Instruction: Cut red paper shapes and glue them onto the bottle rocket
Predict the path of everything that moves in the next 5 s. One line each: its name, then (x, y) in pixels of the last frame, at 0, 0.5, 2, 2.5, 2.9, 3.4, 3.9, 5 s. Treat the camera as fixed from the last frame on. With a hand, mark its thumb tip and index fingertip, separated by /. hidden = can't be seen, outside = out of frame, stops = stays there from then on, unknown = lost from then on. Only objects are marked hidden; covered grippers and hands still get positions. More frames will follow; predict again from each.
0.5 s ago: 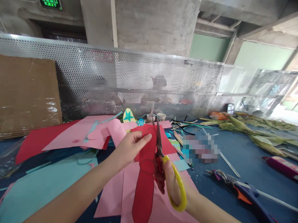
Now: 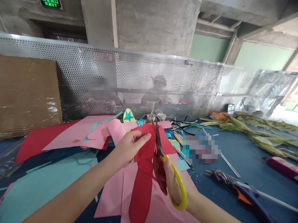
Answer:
red propeller-shaped paper cutout: (145, 165) hidden (126, 141) (137, 150) (129, 148) (117, 145) (121, 145) (120, 144)
right hand: (164, 157)/(156, 171) (161, 156)/(155, 171) (162, 143)/(155, 170) unknown

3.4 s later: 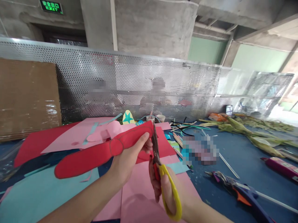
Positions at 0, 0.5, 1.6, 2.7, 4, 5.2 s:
red propeller-shaped paper cutout: (116, 147) (120, 147) (120, 146) (115, 127) (123, 113) (124, 111)
left hand: (148, 132)/(149, 144) (152, 135)/(153, 150) (152, 135)/(153, 149) (149, 132)/(149, 141) (144, 128)/(144, 137) (142, 126)/(142, 135)

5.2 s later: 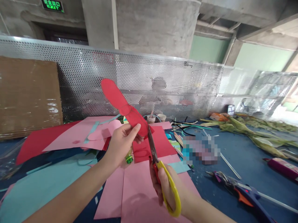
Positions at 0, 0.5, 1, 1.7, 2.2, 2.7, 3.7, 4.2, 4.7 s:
red propeller-shaped paper cutout: (125, 110) (135, 114) (135, 114) (134, 113) (135, 111) stops
left hand: (142, 125)/(142, 134) (150, 132)/(150, 141) (149, 132)/(151, 139) (150, 132)/(151, 138) (148, 130)/(148, 141) (148, 130)/(147, 141) (147, 127)/(143, 137) (148, 126)/(148, 132) (147, 126)/(145, 135)

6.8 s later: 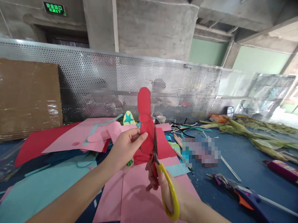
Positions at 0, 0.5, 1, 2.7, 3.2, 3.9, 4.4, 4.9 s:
red propeller-shaped paper cutout: (145, 118) (146, 119) (145, 119) (143, 120) (141, 121) (139, 122) (141, 120) (142, 120)

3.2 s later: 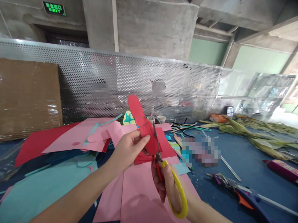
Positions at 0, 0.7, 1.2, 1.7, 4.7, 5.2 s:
red propeller-shaped paper cutout: (141, 121) (139, 122) (141, 120) (142, 120) (146, 127) (146, 128)
left hand: (153, 138)/(152, 142) (154, 138)/(152, 144) (148, 132)/(145, 142) (147, 132)/(145, 142) (151, 134)/(150, 142) (151, 134)/(149, 144)

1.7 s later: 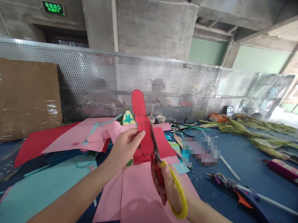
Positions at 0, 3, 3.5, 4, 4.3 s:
red propeller-shaped paper cutout: (142, 120) (146, 127) stops

